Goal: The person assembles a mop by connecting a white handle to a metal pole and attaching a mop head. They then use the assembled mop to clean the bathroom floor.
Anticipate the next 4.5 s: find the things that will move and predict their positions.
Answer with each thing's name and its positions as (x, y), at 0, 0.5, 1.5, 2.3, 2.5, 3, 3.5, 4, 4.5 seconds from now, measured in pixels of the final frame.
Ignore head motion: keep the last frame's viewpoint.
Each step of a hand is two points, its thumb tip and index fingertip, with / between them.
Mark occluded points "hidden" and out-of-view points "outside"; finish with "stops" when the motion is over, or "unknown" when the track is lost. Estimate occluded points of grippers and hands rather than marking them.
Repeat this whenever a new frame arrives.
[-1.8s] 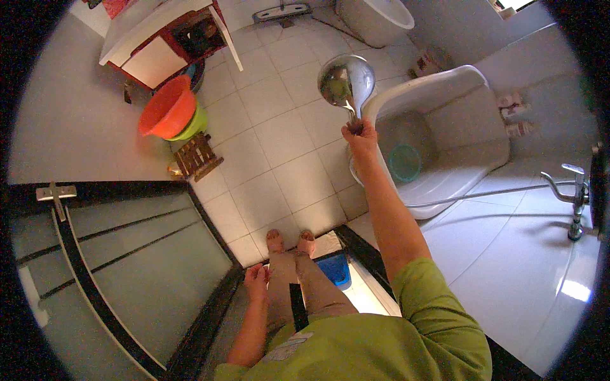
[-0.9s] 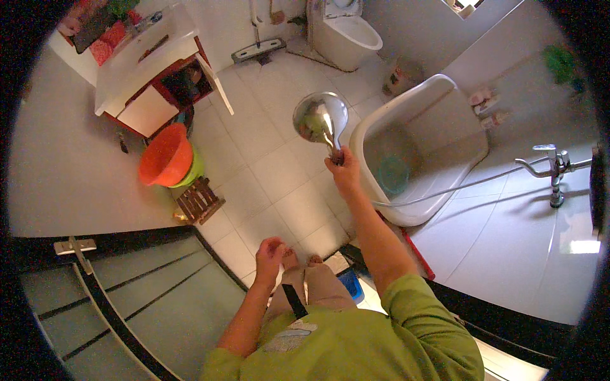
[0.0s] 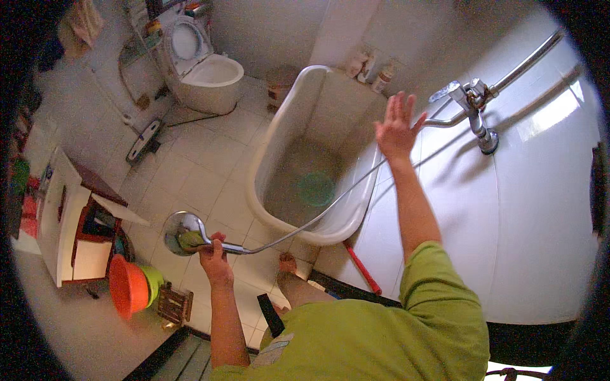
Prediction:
chrome handheld shower head with hose: (193, 236) (188, 237) (386, 104) (523, 96) (512, 91) (472, 73) (480, 74) (487, 100) (507, 108)
left hand: (217, 242)/(211, 235) (213, 240)/(208, 236) (226, 267)/(217, 254) (211, 332)/(217, 332) (205, 331)/(212, 334) (211, 347)/(214, 344) (227, 351)/(224, 350) (223, 355)/(227, 358) (222, 316)/(216, 309)
right hand: (377, 123)/(394, 98) (387, 121)/(397, 98) (358, 182)/(372, 178) (494, 120)/(491, 123) (496, 113)/(506, 122) (475, 103)/(473, 104) (480, 106)/(484, 107) (471, 105)/(469, 109) (457, 136)/(480, 146)

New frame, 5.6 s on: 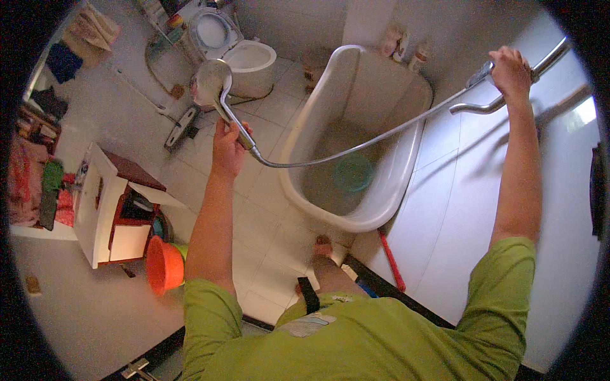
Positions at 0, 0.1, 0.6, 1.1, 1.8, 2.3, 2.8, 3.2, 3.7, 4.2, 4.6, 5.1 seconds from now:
chrome handheld shower head with hose: (215, 90) (216, 90) (214, 92) (218, 93) (216, 98) (213, 99) (206, 101) (205, 102) (212, 101) (214, 104) (216, 108) (206, 110)
chrome faucet lever: (482, 72) (478, 77) (487, 73) (488, 69) (483, 59) (483, 60) (483, 65) (481, 65) (476, 57) (473, 54) (467, 53) (468, 59)
left hand: (235, 122)/(234, 118) (234, 119)/(233, 115) (236, 120)/(232, 117) (240, 121)/(235, 118) (239, 126)/(234, 121) (236, 126)/(231, 121) (232, 129)/(224, 122) (230, 129)/(226, 128) (235, 129)/(229, 125) (234, 131)/(230, 127) (234, 136)/(228, 130) (229, 136)/(224, 131)
right hand: (496, 66)/(496, 55) (491, 66)/(488, 57) (463, 83)/(464, 86) (462, 75)/(462, 80) (463, 70)/(460, 72) (462, 71)/(460, 72) (462, 74)/(460, 75) (462, 73)/(458, 74) (459, 67)/(456, 70) (456, 64)/(453, 66) stops

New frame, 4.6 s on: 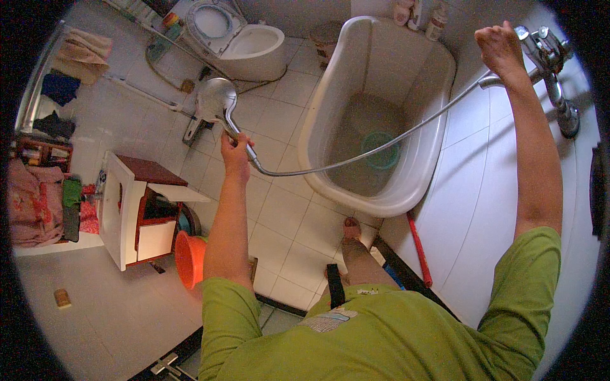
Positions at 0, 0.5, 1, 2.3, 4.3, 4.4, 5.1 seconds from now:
chrome handheld shower head with hose: (219, 106) (208, 110) (204, 109) (204, 115) (324, 93) (420, 32) hidden
chrome faucet lever: (516, 33) (518, 42) (520, 47) (516, 43) (522, 66) stops
left hand: (244, 133)/(237, 128) (238, 136)/(232, 130) (238, 135)/(227, 127) (237, 141)/(229, 134) (290, 250)/(287, 229) (289, 253)/(284, 232) (275, 305)/(282, 303)
right hand: (489, 40)/(486, 41) (490, 44)/(488, 46) (496, 51)/(492, 51) (494, 50)/(488, 47) (354, 188)/(373, 175) (386, 173)/(405, 163) unknown

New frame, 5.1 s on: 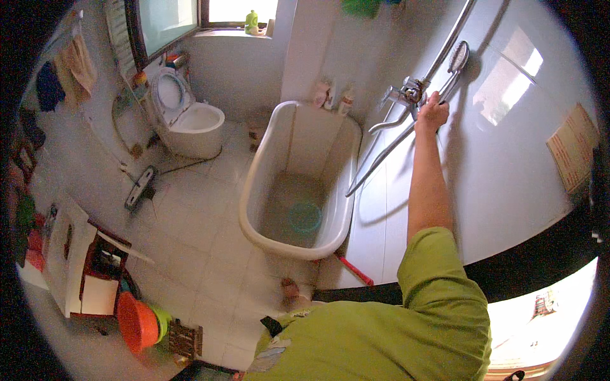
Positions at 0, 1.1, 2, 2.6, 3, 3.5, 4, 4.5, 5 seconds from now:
chrome handheld shower head with hose: (457, 64) (424, 69) (407, 78) stops
floor squeegee with metal pole and white handle: (146, 114) (146, 114) (146, 114) (146, 114) (146, 114) (146, 114) (146, 114) (126, 86) (122, 80)
left hand: (228, 363)/(235, 360) (259, 372)/(255, 373) (266, 377)/(266, 374) (237, 343)/(238, 343) (203, 314)/(202, 313) (166, 282)/(167, 281) (152, 275)/(156, 275) (172, 256)/(175, 253) (128, 172)/(120, 168)
right hand: (431, 90)/(431, 101) (429, 92)/(436, 90) (325, 226)/(326, 217) (308, 234)/(310, 233) (280, 210)/(281, 210) (268, 214)/(271, 216) (165, 145)/(167, 147) (129, 103)/(134, 98) (133, 127)/(131, 124)

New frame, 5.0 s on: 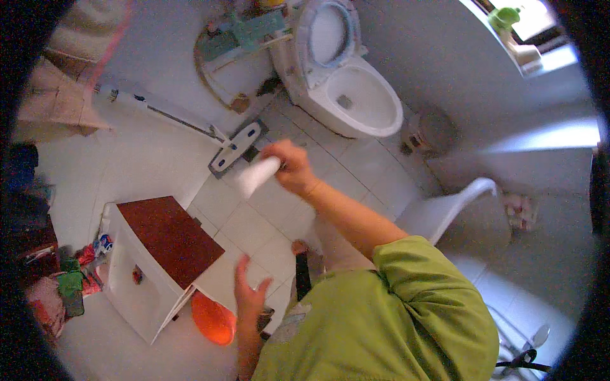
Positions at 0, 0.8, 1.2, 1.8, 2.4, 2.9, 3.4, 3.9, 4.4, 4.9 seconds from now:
floor squeegee with metal pole and white handle: (281, 164) (297, 197) (337, 190) (342, 184) (341, 186) (312, 228) (336, 210) (287, 236) (305, 234) (333, 241)
left hand: (273, 281)/(248, 259) (326, 328)/(317, 327) (376, 295)/(383, 287) (359, 255)/(359, 241) (359, 256)/(359, 249) (328, 313)/(323, 302) (356, 281)/(353, 271) (307, 327)/(304, 316) (310, 322)/(305, 307) (310, 291)/(307, 298)
right hand: (272, 160)/(269, 155) (343, 239)/(333, 242) (380, 209)/(379, 212) (373, 190)/(374, 193) (364, 199)/(378, 190) (330, 253)/(344, 237) (363, 226)/(378, 214) (310, 259)/(326, 244) (321, 258)/(341, 248) (342, 249)/(347, 248)

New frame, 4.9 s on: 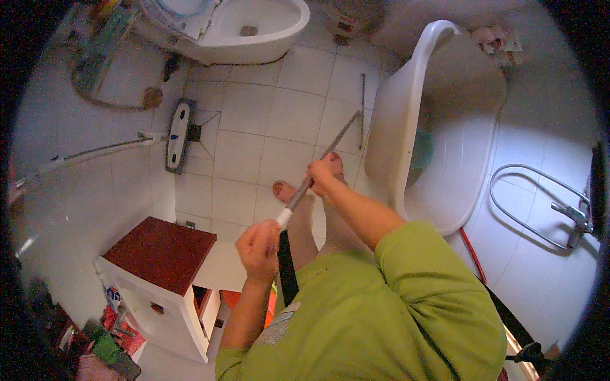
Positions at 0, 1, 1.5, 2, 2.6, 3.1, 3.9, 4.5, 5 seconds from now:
floor squeegee with metal pole and white handle: (319, 166) (280, 143) (231, 179) (224, 155) (247, 89) (230, 75) (249, 53) (289, 114) (345, 210)
left hand: (265, 229)/(271, 239) (241, 207)/(246, 215) (195, 264)/(204, 281) (176, 249)/(186, 270) (218, 122)/(238, 157) (228, 56)/(237, 84) outside (337, 110)/(320, 125) (383, 153)/(397, 172)
right hand: (310, 165)/(316, 160) (286, 131)/(290, 126) (240, 182)/(249, 164) (232, 165)/(239, 150) (249, 120)/(251, 109) (240, 97)/(245, 100) (236, 41)/(253, 43) (284, 38)/(280, 47) (303, 166)/(303, 178)

